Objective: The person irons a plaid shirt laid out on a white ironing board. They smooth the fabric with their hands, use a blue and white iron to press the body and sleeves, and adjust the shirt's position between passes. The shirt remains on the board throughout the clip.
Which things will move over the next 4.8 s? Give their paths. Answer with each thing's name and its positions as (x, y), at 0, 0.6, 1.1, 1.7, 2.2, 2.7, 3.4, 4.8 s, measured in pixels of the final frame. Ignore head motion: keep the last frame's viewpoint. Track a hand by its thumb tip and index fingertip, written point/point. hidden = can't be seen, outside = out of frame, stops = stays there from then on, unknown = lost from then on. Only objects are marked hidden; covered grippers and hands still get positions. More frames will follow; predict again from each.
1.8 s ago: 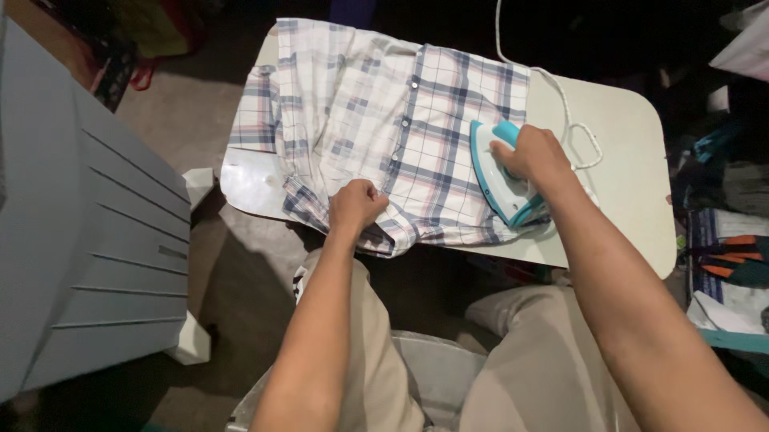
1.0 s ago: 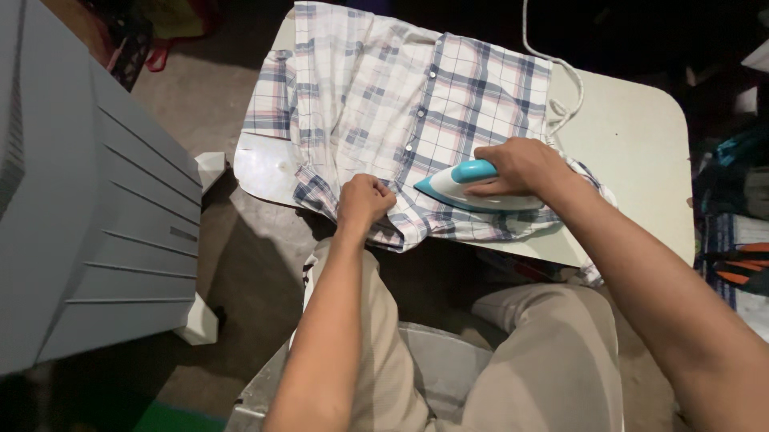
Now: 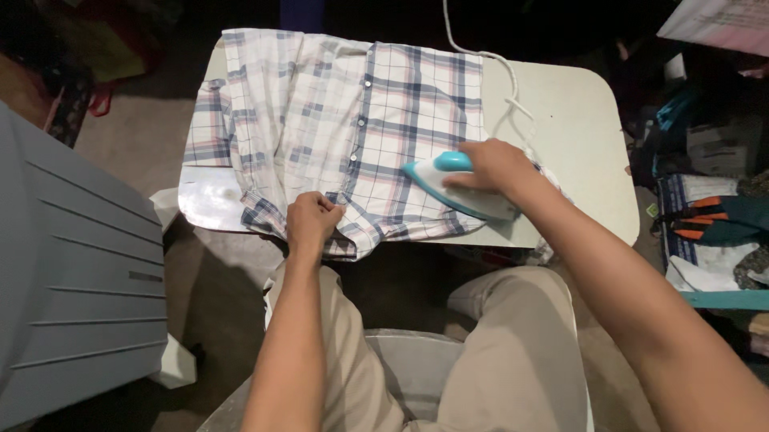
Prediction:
blue and white iron: (460, 187) (488, 171) (447, 163) (431, 158) (431, 161) (429, 172) (426, 190) (388, 216)
left hand: (341, 208)/(331, 213) (344, 210)/(332, 212) (347, 195)/(338, 195) (429, 223)/(431, 221) (437, 227)/(441, 220) (445, 234)/(445, 231) (413, 256)/(429, 235) (338, 239)/(338, 234)
right hand: (447, 187)/(462, 156) (476, 144)/(506, 146) (432, 162)/(454, 135) (419, 160)/(436, 132) (418, 163)/(437, 136) (418, 180)/(435, 149) (411, 197)/(428, 165) (369, 205)/(400, 186)

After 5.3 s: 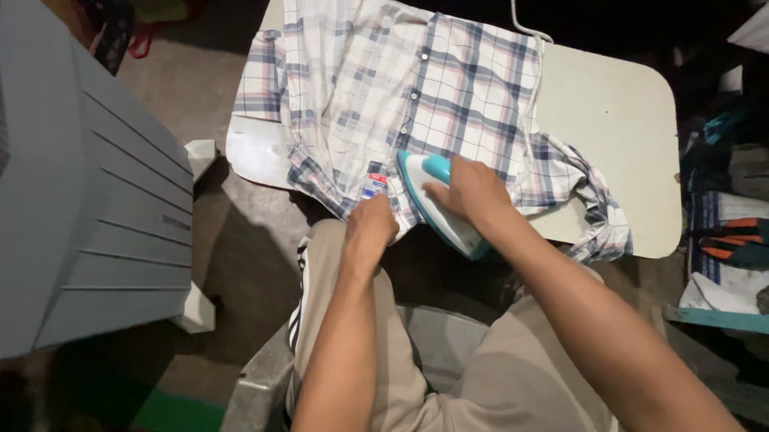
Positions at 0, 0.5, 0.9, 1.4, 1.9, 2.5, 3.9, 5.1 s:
blue and white iron: (440, 202) (442, 201) (468, 183) (472, 180) (515, 159) (692, 89) (706, 145) (706, 145)
plaid shirt: (405, 115) (408, 118) (406, 117) (408, 118) (403, 117) (403, 116) (416, 114) (433, 134)
left hand: (384, 226)/(383, 218) (386, 227)/(385, 217) (386, 226)/(385, 216) (395, 199)/(384, 190) (389, 200)/(380, 193) (384, 199)/(376, 193) (394, 177)/(378, 153) (360, 182)/(344, 171)
right hand: (425, 190)/(455, 173) (430, 188)/(458, 172) (454, 161)/(487, 159) (458, 158)/(488, 157) (506, 130)/(537, 133) (685, 108)/(721, 83) (606, 222)/(636, 210) (705, 290)/(714, 280)

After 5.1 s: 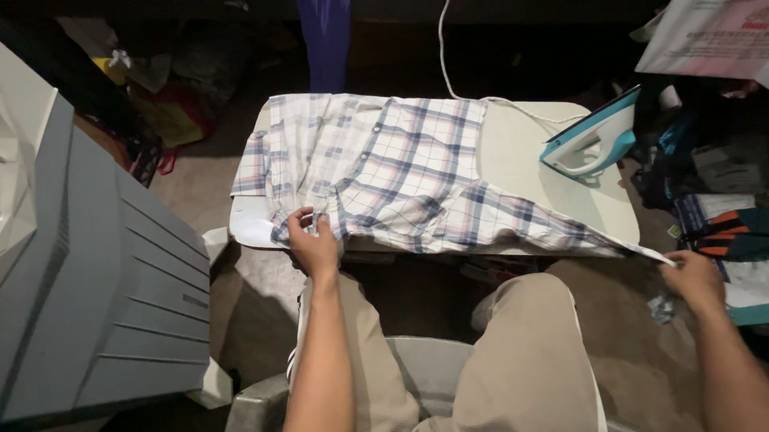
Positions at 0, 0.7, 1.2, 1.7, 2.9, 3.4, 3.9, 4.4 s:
left hand: (323, 218)/(310, 211) (366, 240)/(348, 220) (386, 242)/(358, 219) (357, 241)/(355, 218) (304, 244)/(277, 240) (373, 227)/(379, 218) (368, 229)/(373, 215) (318, 220)/(311, 203)
right hand: (657, 263)/(666, 254) (651, 235)/(665, 238) (635, 237)/(660, 230) (646, 262)/(662, 252) (517, 248)/(529, 218) (402, 201)/(406, 194) (378, 207)/(375, 193) (389, 201)/(381, 193)

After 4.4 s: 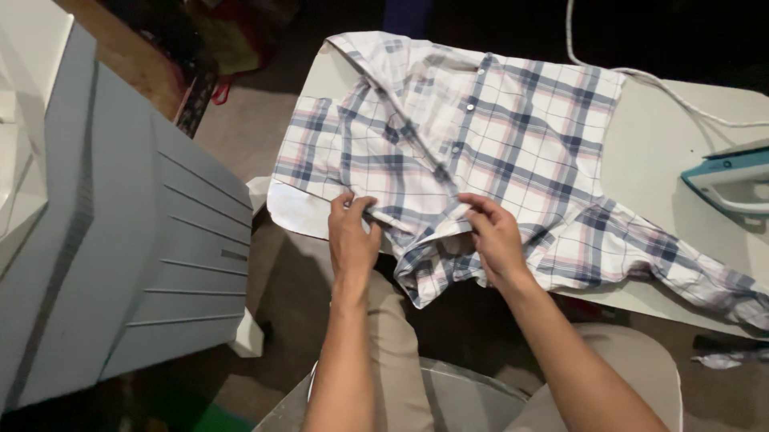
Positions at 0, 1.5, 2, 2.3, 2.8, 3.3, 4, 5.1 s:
plaid shirt: (471, 166) (429, 162) (404, 155) (406, 150) (410, 155) (406, 153) (431, 157) (404, 159)
left hand: (377, 222)/(371, 201) (519, 226)/(525, 200) (503, 201)/(510, 174) (505, 203)/(510, 175) (500, 200)/(505, 172) (496, 198)/(500, 171) (606, 245)/(594, 226) (507, 198)/(509, 188)
right hand: (468, 213)/(458, 200) (588, 261)/(593, 241) (665, 319)/(669, 315) (637, 338)/(649, 318) (711, 295)/(745, 278) (732, 347)/(735, 338) (611, 241)/(645, 219) (509, 248)/(540, 243)

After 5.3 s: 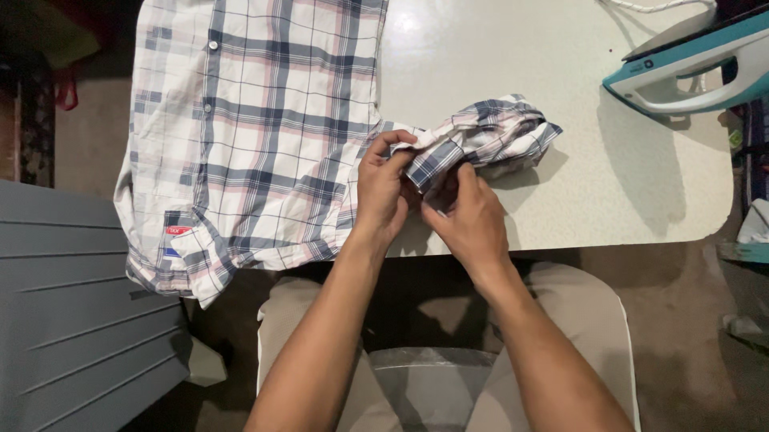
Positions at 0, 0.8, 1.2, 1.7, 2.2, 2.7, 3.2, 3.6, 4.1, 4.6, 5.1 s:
left hand: (411, 151)/(411, 139) (421, 151)/(417, 142) (423, 162)/(423, 147) (422, 178)/(433, 157) (418, 175)/(430, 155) (408, 158)/(403, 135) (419, 158)/(405, 141) (444, 171)/(422, 138) (444, 167)/(421, 140) (441, 166)/(416, 150) (433, 165)/(398, 160)
right hand: (424, 202)/(450, 181) (507, 158)/(512, 145) (500, 167)/(501, 157) (472, 182)/(476, 164) (475, 173)/(472, 162) (449, 189)/(453, 180) (457, 174)/(465, 165) (460, 173)/(467, 159) (456, 169)/(455, 158) (453, 168)/(452, 156) (465, 165)/(450, 157)

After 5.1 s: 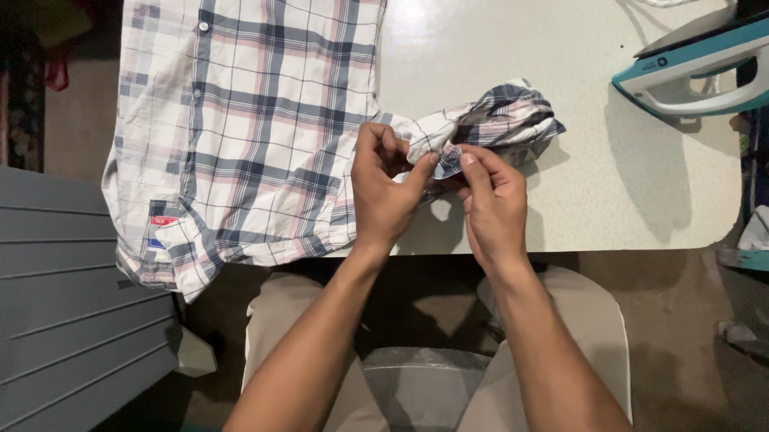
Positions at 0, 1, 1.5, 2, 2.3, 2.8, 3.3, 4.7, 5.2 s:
left hand: (435, 155)/(398, 150) (442, 169)/(421, 159) (455, 163)/(439, 152) (451, 162)/(451, 163) (447, 159)/(452, 155) (437, 156)/(449, 157) (441, 158)/(450, 162) (444, 159)/(454, 162) (432, 159)/(444, 162)
right hand: (468, 157)/(452, 148) (455, 169)/(459, 162) (459, 159)/(471, 154) (456, 163)/(466, 155) (454, 165)/(464, 154) (447, 166)/(457, 156) (450, 165)/(458, 156) (451, 166)/(460, 156) (441, 170)/(450, 161)

